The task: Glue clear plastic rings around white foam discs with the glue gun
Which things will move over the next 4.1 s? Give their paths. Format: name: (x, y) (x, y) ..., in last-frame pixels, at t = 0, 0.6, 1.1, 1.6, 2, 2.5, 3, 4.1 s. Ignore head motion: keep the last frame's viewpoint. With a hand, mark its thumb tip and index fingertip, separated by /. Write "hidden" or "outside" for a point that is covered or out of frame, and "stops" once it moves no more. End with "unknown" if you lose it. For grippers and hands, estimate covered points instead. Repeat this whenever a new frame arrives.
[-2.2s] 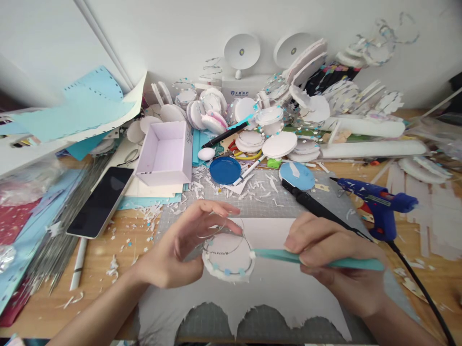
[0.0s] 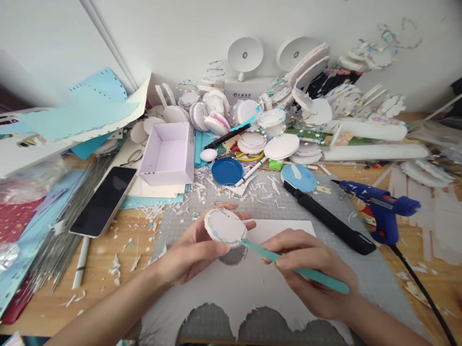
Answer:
white foam disc with decorated wire ring: (225, 228) (226, 232) (224, 232) (220, 240) (223, 240) (220, 226) (218, 226) (203, 243)
teal tweezers: (295, 266) (284, 273) (287, 272) (286, 259) (284, 244) (277, 219) (276, 216) (289, 218)
left hand: (228, 248)/(237, 208) (225, 261)/(236, 208) (233, 254)/(234, 213) (232, 255)/(236, 215) (236, 252)/(243, 223) (226, 225)/(236, 217) (233, 236)/(231, 219) (206, 277)/(212, 220)
right hand: (284, 270)/(279, 269) (292, 277)/(277, 289) (290, 274)/(275, 290) (284, 259)/(282, 281) (281, 248)/(283, 256) (289, 226)/(292, 219) (287, 224)/(292, 215) (282, 218)/(288, 213)

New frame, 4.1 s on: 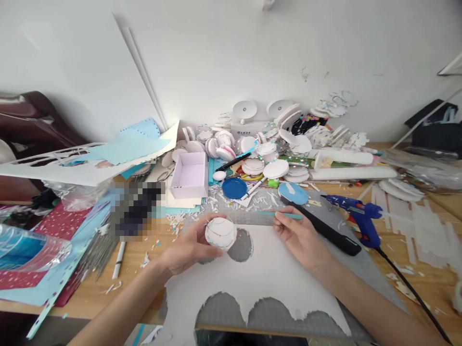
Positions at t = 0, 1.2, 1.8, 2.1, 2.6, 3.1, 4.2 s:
white foam disc with decorated wire ring: (221, 234) (207, 237) (231, 226) (230, 222) stops
teal tweezers: (283, 215) (260, 195) (281, 212) (277, 219) (269, 228) (273, 226) (271, 240)
left hand: (224, 254)/(226, 218) (210, 256)/(207, 218) (235, 245)/(233, 209) (228, 236)/(219, 196) (240, 238)/(243, 239) (236, 232)/(242, 237) (242, 238)/(251, 271)
right hand: (277, 214)/(282, 213) (248, 197)/(252, 197) (277, 212)/(288, 214) (277, 215)/(288, 220) (267, 226)/(277, 229) (271, 226)/(279, 226) (265, 242)/(271, 246)

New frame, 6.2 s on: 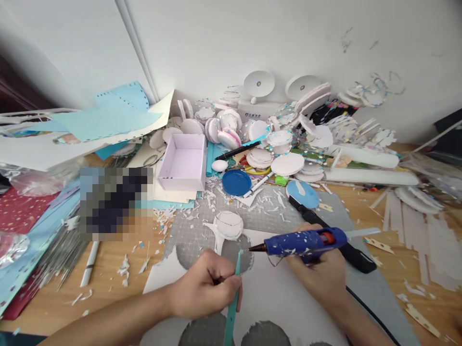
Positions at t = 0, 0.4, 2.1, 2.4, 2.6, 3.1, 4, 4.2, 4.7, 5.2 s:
white foam disc with decorated wire ring: (229, 225) (229, 225) (229, 225) (229, 225) (229, 225) (229, 225) (246, 241) (244, 240) (243, 242) (240, 236)
teal tweezers: (233, 299) (233, 300) (237, 302) (242, 301) (245, 291) (286, 277) (310, 283) (307, 288) (304, 289) (309, 265)
blue hot glue gun: (307, 243) (302, 243) hidden (393, 237) stops
left hand: (244, 282)/(215, 296) (248, 280)/(222, 307) (249, 275)/(229, 312) (245, 265)/(222, 309) (240, 258)/(225, 302) (235, 256)/(242, 258) (238, 256)/(239, 257) (239, 256)/(243, 255) (239, 256)/(242, 254) (236, 251)/(239, 251)

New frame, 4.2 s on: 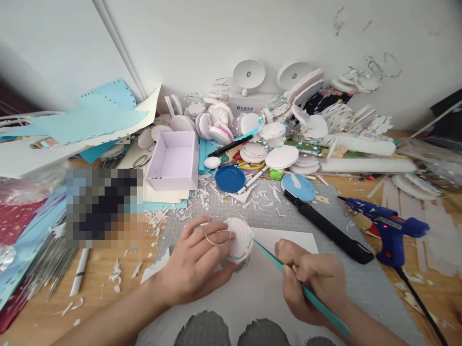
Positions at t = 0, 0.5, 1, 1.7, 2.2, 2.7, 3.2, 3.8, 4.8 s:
white foam disc with decorated wire ring: (237, 239) (235, 241) (232, 235) (231, 238) (234, 240) (233, 241) (236, 240) (196, 203) (207, 208)
teal tweezers: (300, 286) (298, 288) (302, 263) (295, 264) (296, 256) (295, 254) (307, 232) (283, 219) (267, 213)
left hand: (231, 256)/(235, 255) (232, 256)/(233, 254) (228, 251)/(231, 251) (226, 256)/(230, 263) (228, 258)/(230, 265) (228, 259)/(230, 264) (226, 256)/(228, 262) (191, 211)/(189, 195) (199, 223)/(206, 214)
right hand: (278, 266)/(309, 286) (277, 267)/(301, 289) (291, 245)/(306, 256) (285, 246)/(297, 255) (292, 241)/(300, 250) (287, 238)/(296, 246) (299, 219)/(310, 229) (272, 211)/(275, 214) (258, 209)/(259, 212)

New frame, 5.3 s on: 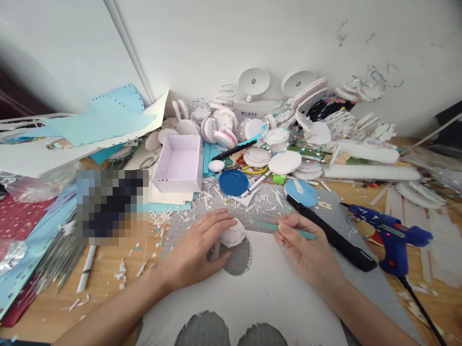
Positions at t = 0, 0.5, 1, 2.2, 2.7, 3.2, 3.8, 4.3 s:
teal tweezers: (285, 229) (279, 248) (277, 251) (273, 253) (273, 255) (275, 256) (283, 243) (288, 223)
left hand: (225, 248)/(240, 225) (235, 259)/(237, 248) (229, 247)/(239, 252) (226, 247)/(228, 264) (229, 247)/(233, 263) (231, 249)/(235, 259) (217, 244)/(216, 258) (199, 243)/(198, 252)
right hand: (280, 223)/(284, 230) (271, 244)/(275, 250) (270, 249)/(274, 251) (269, 252)/(272, 252) (265, 251)/(270, 254) (267, 251)/(272, 254) (281, 236)/(300, 242) (292, 221)/(309, 231)

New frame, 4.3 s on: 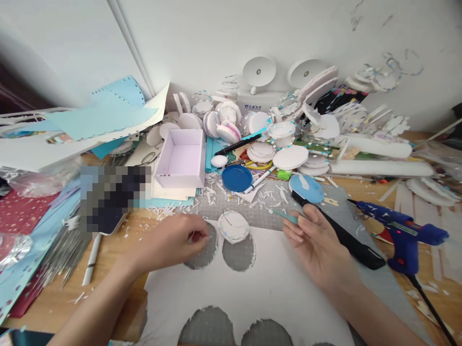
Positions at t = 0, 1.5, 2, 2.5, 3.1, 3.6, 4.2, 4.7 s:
teal tweezers: (295, 220) (231, 301) (228, 307) (230, 299) (233, 300) (234, 300) (238, 301) (243, 298)
blue hot glue gun: (404, 232) (404, 232) outside (305, 236) (297, 239) (295, 241) (413, 226) (407, 231)
left hand: (202, 238)/(201, 248) (238, 265)/(238, 312) (241, 272)/(234, 321) (244, 266)/(236, 315) (247, 270)/(241, 327) (247, 271)/(242, 327) (246, 263)/(249, 320) (239, 248)/(254, 296)

